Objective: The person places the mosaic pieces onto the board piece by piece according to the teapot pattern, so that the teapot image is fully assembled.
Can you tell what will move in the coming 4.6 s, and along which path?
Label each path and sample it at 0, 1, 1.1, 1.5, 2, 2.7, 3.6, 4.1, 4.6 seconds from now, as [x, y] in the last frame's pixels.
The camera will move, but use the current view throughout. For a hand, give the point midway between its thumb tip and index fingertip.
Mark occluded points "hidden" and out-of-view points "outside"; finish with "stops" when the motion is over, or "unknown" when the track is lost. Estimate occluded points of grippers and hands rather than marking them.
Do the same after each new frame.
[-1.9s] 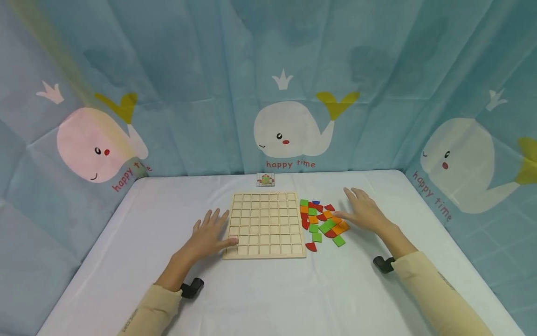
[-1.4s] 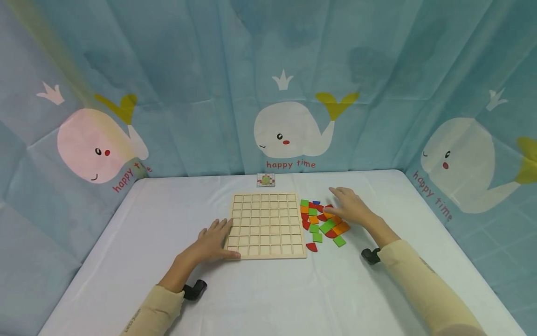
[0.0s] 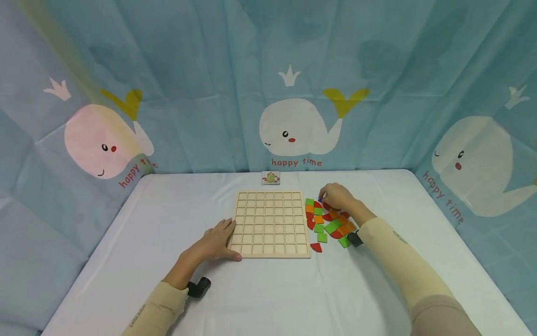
blue semicircle mosaic piece: [321, 202] [320, 199] [320, 200] [317, 197] [300, 192] [273, 195] [269, 197] stops
right hand: [317, 202] [314, 199] [315, 199] [312, 198] [295, 194] [266, 197] [263, 197] [268, 192] [294, 193]

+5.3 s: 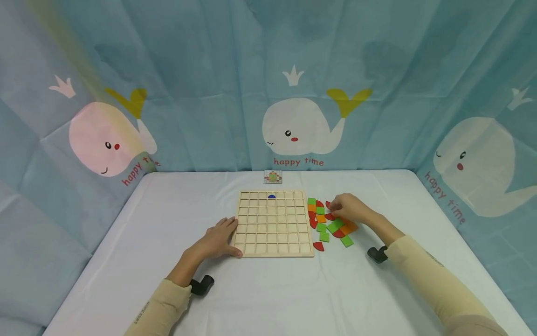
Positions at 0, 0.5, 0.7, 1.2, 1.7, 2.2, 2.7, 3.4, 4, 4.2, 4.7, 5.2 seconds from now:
orange square mosaic piece: [336, 214] [337, 214] [337, 214] [338, 213] [336, 211] [324, 209] [305, 203] [284, 199] [274, 201] stops
right hand: [326, 213] [329, 215] [330, 214] [331, 215] [330, 214] [317, 211] [298, 207] [276, 201] [266, 204] stops

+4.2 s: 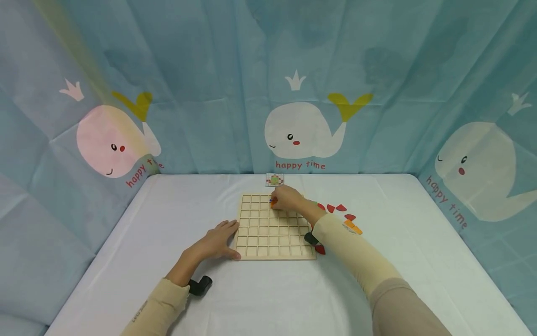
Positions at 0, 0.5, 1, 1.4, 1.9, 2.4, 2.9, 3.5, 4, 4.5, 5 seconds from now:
right hand: [266, 206] [265, 207] [267, 207] [270, 203] [295, 195] [320, 207] stops

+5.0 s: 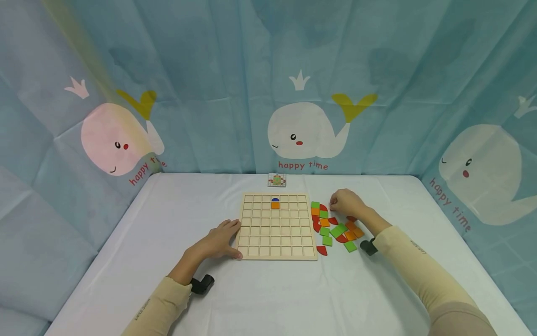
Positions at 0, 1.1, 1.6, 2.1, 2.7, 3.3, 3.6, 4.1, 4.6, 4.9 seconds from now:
red quarter-circle mosaic piece: [331, 206] [334, 208] [332, 205] [315, 198] [289, 197] [269, 202] [266, 204] stops
right hand: [326, 209] [328, 212] [327, 210] [309, 201] [284, 201] [263, 204] [260, 206] [260, 208] [267, 203] [290, 202]

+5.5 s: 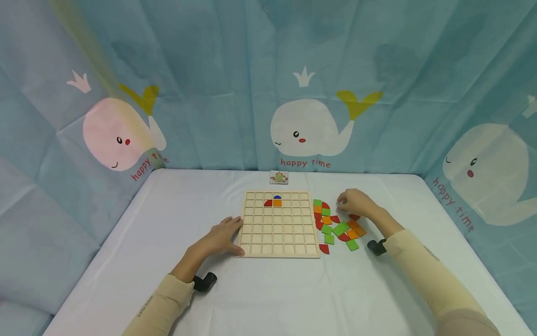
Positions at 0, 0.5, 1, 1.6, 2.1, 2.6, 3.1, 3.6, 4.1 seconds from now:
right hand: [333, 207] [343, 211] [339, 211] [338, 211] [338, 212] [339, 210] [336, 211] stops

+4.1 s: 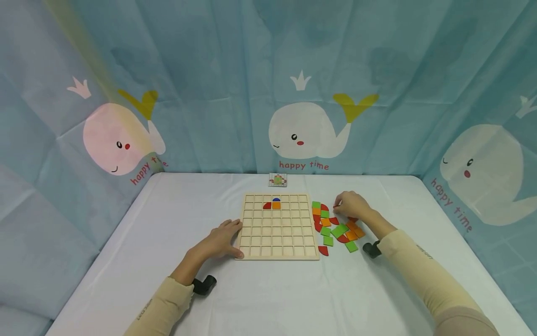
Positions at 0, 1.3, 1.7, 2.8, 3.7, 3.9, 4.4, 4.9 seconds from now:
red quarter-circle mosaic piece: [336, 209] [317, 201] [295, 202] [285, 205] stops
right hand: [331, 212] [310, 204] [288, 204] [283, 203] [325, 219] [331, 226] [338, 229] [339, 229]

